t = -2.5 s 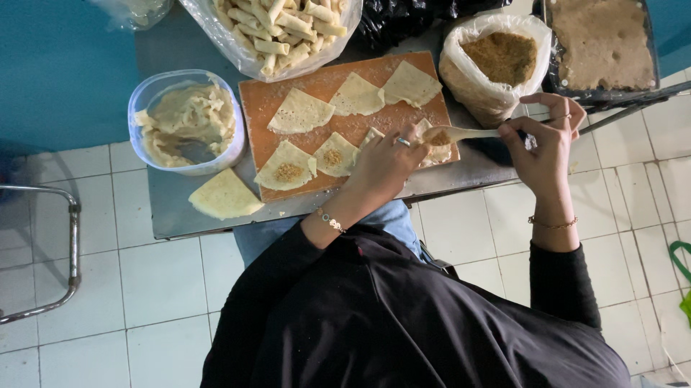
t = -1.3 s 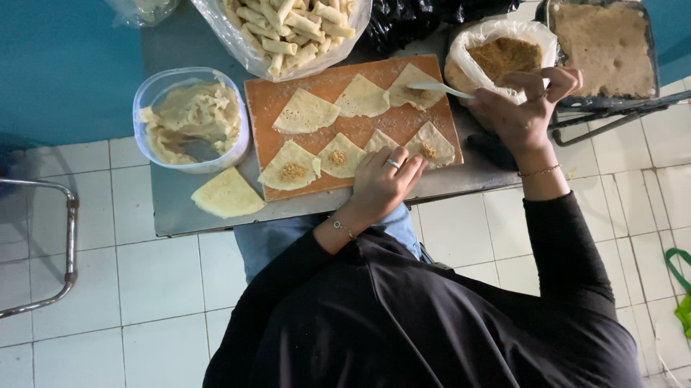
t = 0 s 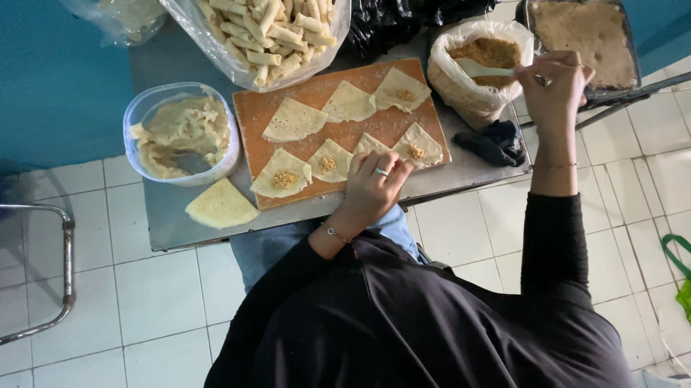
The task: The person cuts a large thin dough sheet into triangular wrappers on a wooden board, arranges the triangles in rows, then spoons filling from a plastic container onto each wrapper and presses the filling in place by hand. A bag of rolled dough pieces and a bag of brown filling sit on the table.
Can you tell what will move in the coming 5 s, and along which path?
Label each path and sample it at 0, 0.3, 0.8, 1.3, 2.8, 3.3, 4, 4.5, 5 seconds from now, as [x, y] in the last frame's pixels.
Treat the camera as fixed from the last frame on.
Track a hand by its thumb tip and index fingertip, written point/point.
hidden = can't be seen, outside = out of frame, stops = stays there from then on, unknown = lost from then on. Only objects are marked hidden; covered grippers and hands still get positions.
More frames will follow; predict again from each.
pale plastic spoon: [486, 71] [518, 62] [441, 53] [380, 80] [384, 83] [323, 100] [328, 101] [331, 97] [409, 71]
left hand: [402, 171]/[410, 163] [398, 174]/[412, 164] [370, 150]/[373, 130] [325, 109]/[350, 86] [320, 112]/[347, 91] [270, 142]/[290, 114] [283, 136]/[299, 113] [285, 141]/[301, 118] [304, 106]/[291, 108]
right hand: [517, 79]/[522, 73] [555, 76]/[555, 74] [482, 52]/[485, 53] [411, 70]/[417, 65] [418, 70]/[423, 63] [354, 86]/[360, 78] [358, 86]/[364, 79] [359, 84]/[364, 77] [454, 73]/[455, 69]

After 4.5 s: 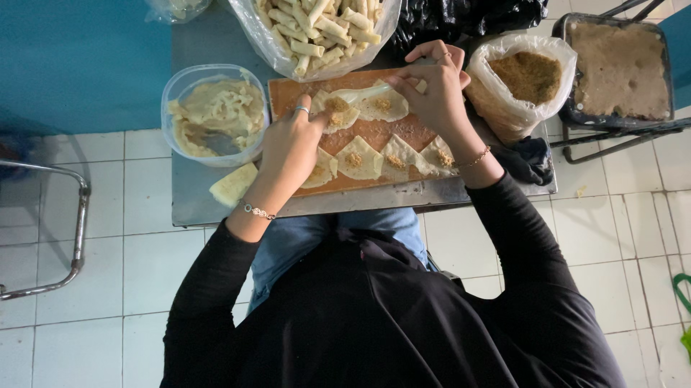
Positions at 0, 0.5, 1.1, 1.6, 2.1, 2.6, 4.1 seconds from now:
pale plastic spoon: [361, 94] [441, 77] [522, 86] stops
triangular dough wrapper with filling: [321, 169] [321, 169] [321, 169] [310, 167] [309, 158] [308, 161] [308, 166]
left hand: [309, 133]/[327, 112] [332, 100]/[320, 101] [288, 177]/[274, 164] [295, 175]/[290, 174] [313, 176]/[311, 166] [310, 173]/[309, 158] [310, 188]/[316, 170]
right hand: [389, 85]/[395, 78] [485, 85]/[486, 81] [434, 130]/[436, 120] [337, 169]/[339, 163] [326, 170]/[326, 154] [329, 172]/[332, 144] [383, 158]/[383, 131]

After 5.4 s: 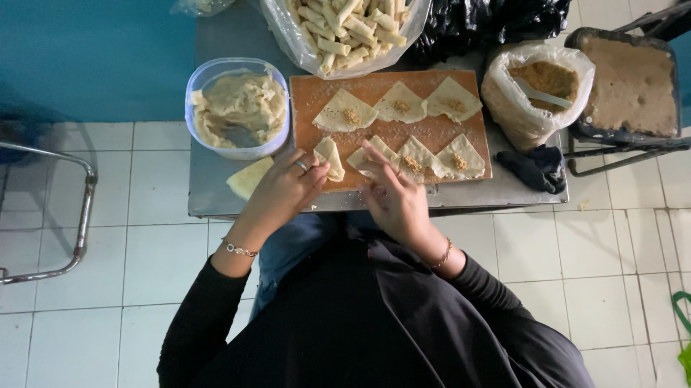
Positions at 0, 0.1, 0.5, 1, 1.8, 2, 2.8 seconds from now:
left hand: [323, 181]/[327, 167] [325, 177]/[326, 169] [323, 172]/[320, 170] [325, 171]/[321, 169] [325, 166]/[321, 156] [324, 173]/[321, 168] [328, 169]/[323, 159]
right hand: [364, 190]/[362, 169] [357, 183]/[352, 166] [344, 189]/[337, 166] [341, 178]/[337, 166] [337, 170]/[339, 162] [338, 168]/[336, 164] [335, 170]/[331, 153]

